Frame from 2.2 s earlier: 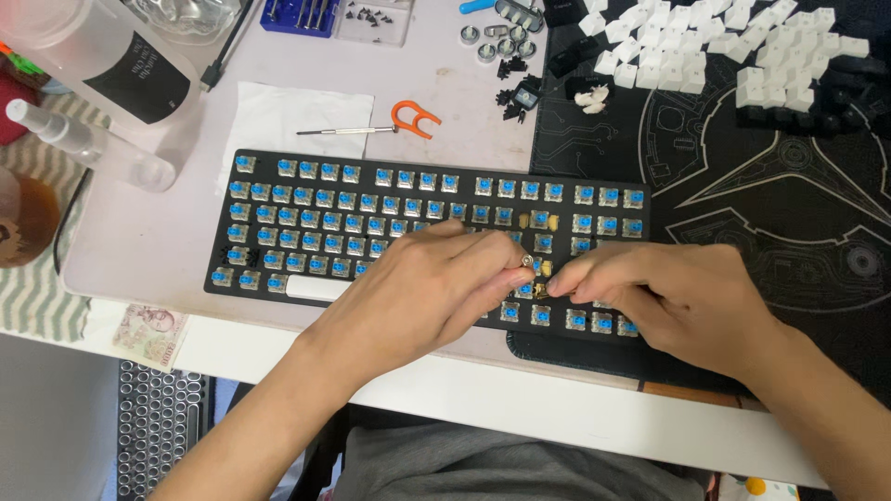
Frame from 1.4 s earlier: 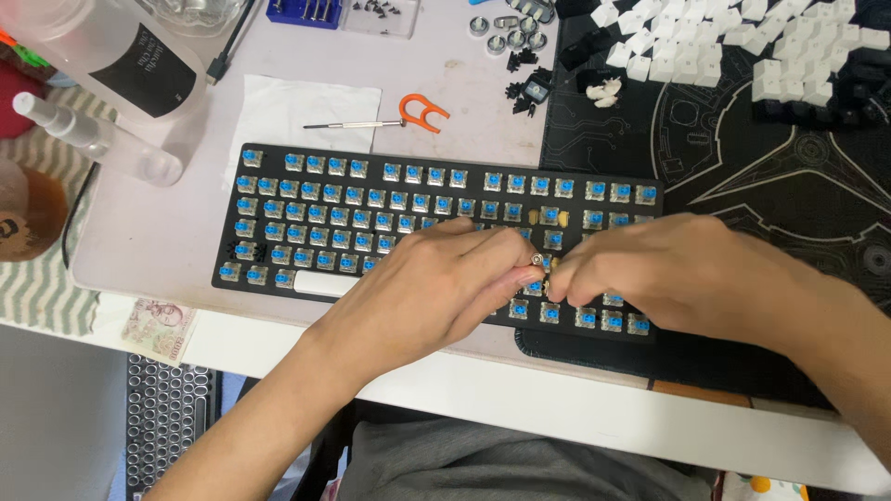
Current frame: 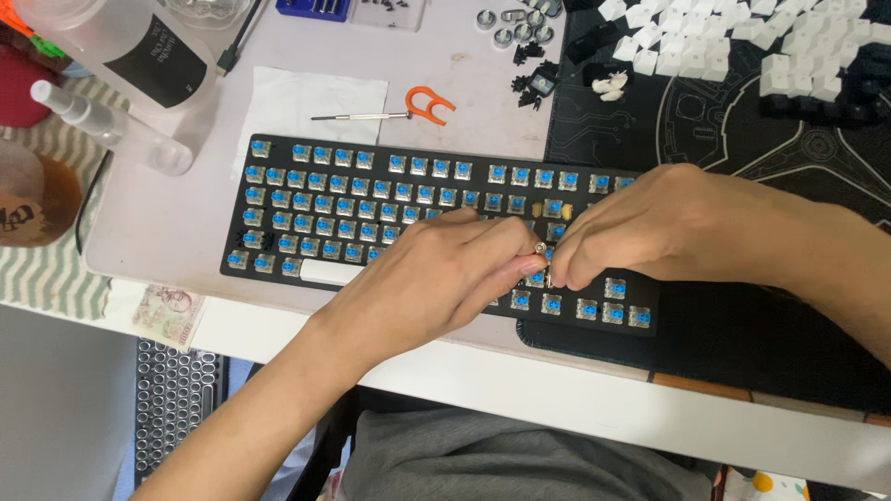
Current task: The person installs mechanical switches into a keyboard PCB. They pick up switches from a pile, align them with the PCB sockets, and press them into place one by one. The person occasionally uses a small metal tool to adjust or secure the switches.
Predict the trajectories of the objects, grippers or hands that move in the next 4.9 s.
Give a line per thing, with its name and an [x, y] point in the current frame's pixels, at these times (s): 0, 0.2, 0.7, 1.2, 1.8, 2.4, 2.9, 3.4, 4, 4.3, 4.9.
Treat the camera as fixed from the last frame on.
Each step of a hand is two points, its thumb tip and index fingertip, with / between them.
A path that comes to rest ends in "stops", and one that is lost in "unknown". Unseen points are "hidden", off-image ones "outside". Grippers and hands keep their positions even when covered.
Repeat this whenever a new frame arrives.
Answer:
small silver screwdriver: [539, 249] [541, 247] [541, 248] [526, 252] [524, 252] [523, 256] [525, 262] [510, 285] [513, 281] [515, 273] [507, 264]
left hand: [532, 268]/[513, 270] [534, 266]/[511, 269] [533, 264]/[511, 267] [522, 271]/[499, 273] [520, 266]/[496, 271] [521, 267]/[499, 276] [526, 272]/[519, 279] [511, 289]/[519, 286] [513, 284]/[517, 289] [517, 286]/[521, 282] [511, 275]/[515, 275]
right hand: [589, 266]/[588, 286] [586, 266]/[586, 282] [598, 267]/[585, 283] [600, 247]/[616, 269] [585, 271]/[551, 279] [574, 264]/[568, 267] [559, 267]/[588, 278] [567, 255]/[583, 276] [574, 258]/[583, 281] [567, 267]/[583, 280] [564, 269]/[593, 280]

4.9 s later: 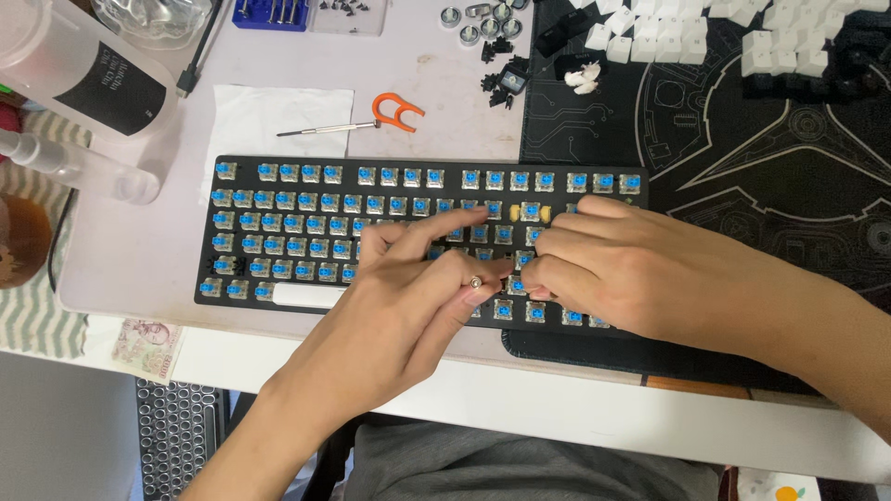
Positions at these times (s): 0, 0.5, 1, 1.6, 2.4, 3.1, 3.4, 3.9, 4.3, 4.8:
gold metal tweezers: hidden hidden hidden hidden [661, 243] [573, 242] [567, 246] [563, 268] [561, 251] [537, 281]
right hand: [541, 280]/[572, 289] [534, 278]/[568, 291] [537, 276]/[555, 288] [535, 261]/[564, 285] [615, 273]/[549, 271] [564, 264]/[550, 267] [560, 267]/[548, 270] [581, 277]/[551, 278] [599, 254]/[549, 278] [563, 263]/[543, 279]

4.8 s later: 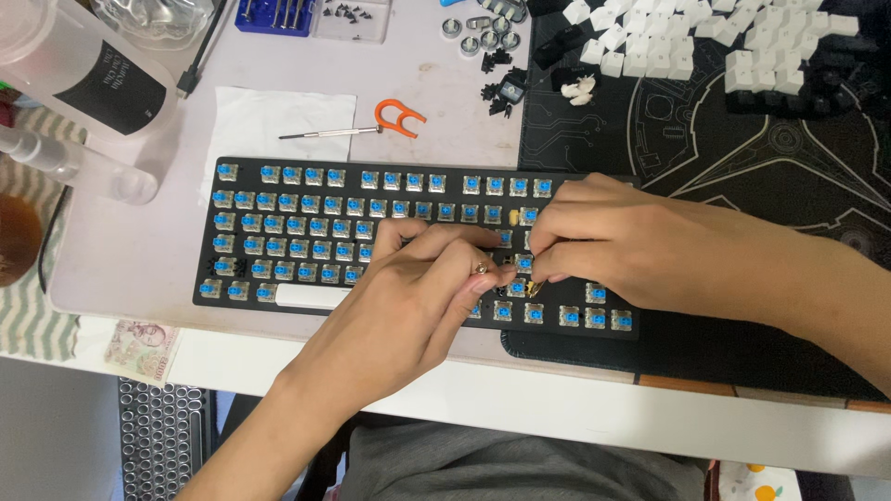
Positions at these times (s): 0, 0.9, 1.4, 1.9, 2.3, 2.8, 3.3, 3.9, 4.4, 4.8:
right hand: [562, 265]/[543, 281] [561, 268]/[547, 277] [552, 287]/[544, 283] [549, 297]/[534, 276] [540, 301]/[533, 285] [548, 312]/[535, 287] [544, 289]/[530, 278] [543, 294]/[537, 290] [539, 290]/[536, 284] [544, 292]/[525, 281]

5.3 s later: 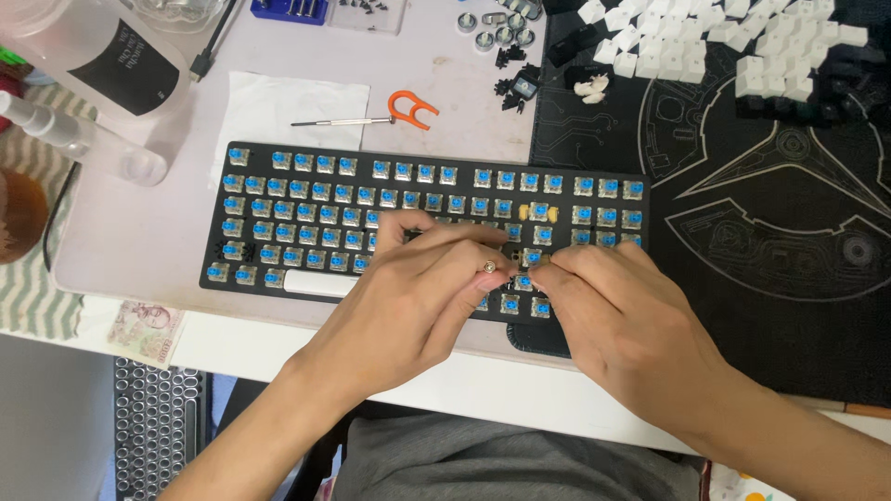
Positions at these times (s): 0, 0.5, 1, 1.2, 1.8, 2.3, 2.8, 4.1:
small silver screwdriver: [490, 267] [497, 266] [494, 257] [491, 257] [478, 263] [490, 261] [488, 242] [482, 241]
left hand: [490, 278]/[505, 277] [500, 280]/[502, 282] [498, 269]/[511, 277] [502, 274]/[517, 267] [494, 276]/[500, 269] [495, 268]/[507, 270] [494, 257]/[506, 255] [492, 256]/[507, 272]

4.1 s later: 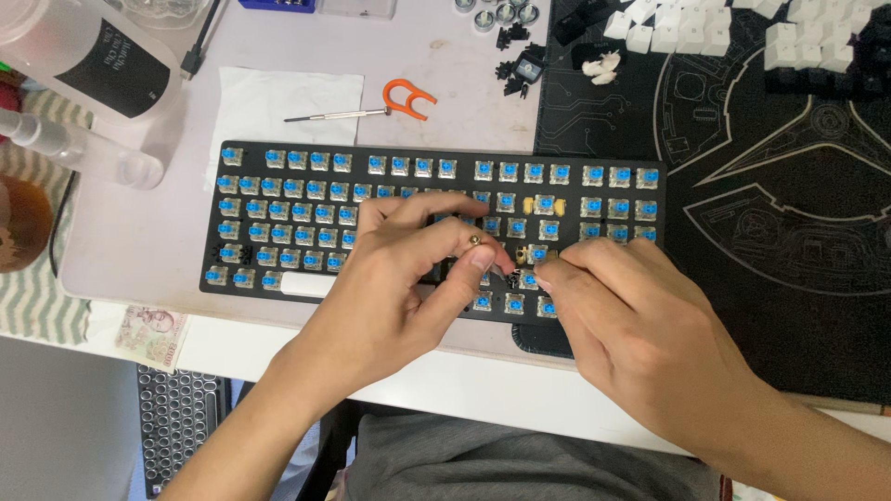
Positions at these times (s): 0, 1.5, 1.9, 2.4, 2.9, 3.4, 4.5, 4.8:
small silver screwdriver: [477, 242] [474, 243] [476, 243] [477, 243] [477, 241] [481, 245] [493, 240] [496, 243]
left hand: [488, 258]/[506, 273] [480, 259]/[499, 271] [479, 256]/[492, 268] [479, 256]/[495, 271] [480, 256]/[496, 271] [485, 259]/[484, 267] stops
right hand: [554, 287]/[540, 275] [589, 268]/[569, 271] [555, 269]/[572, 266] [561, 295]/[571, 283] [585, 324]/[558, 287] [562, 260]/[570, 272] [567, 305]/[553, 283] [571, 300]/[564, 289]

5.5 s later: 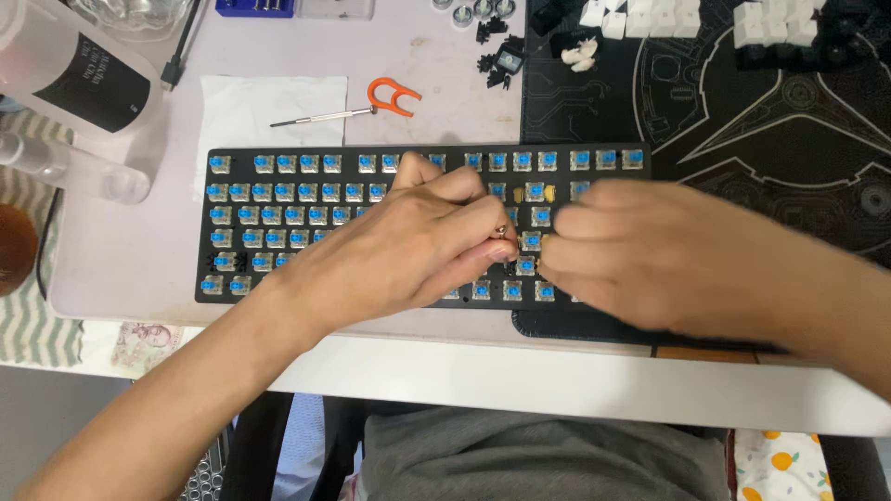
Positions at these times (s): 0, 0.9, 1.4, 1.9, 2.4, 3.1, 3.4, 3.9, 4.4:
gold metal tweezers: hidden hidden hidden hidden hidden [571, 301] [551, 287] [548, 284] [559, 259]
left hand: [504, 250]/[474, 251] [497, 250]/[475, 254] [498, 249]/[472, 254] [497, 247]/[475, 254] [494, 250]/[483, 251] [496, 250]/[487, 249] stops
right hand: [555, 278]/[577, 274] [548, 268]/[596, 272] [575, 301]/[546, 279] [563, 314]/[549, 280] [596, 303]/[566, 265] [570, 256]/[558, 257] [567, 263]/[562, 272] [562, 275]/[560, 274] [575, 261]/[566, 254]

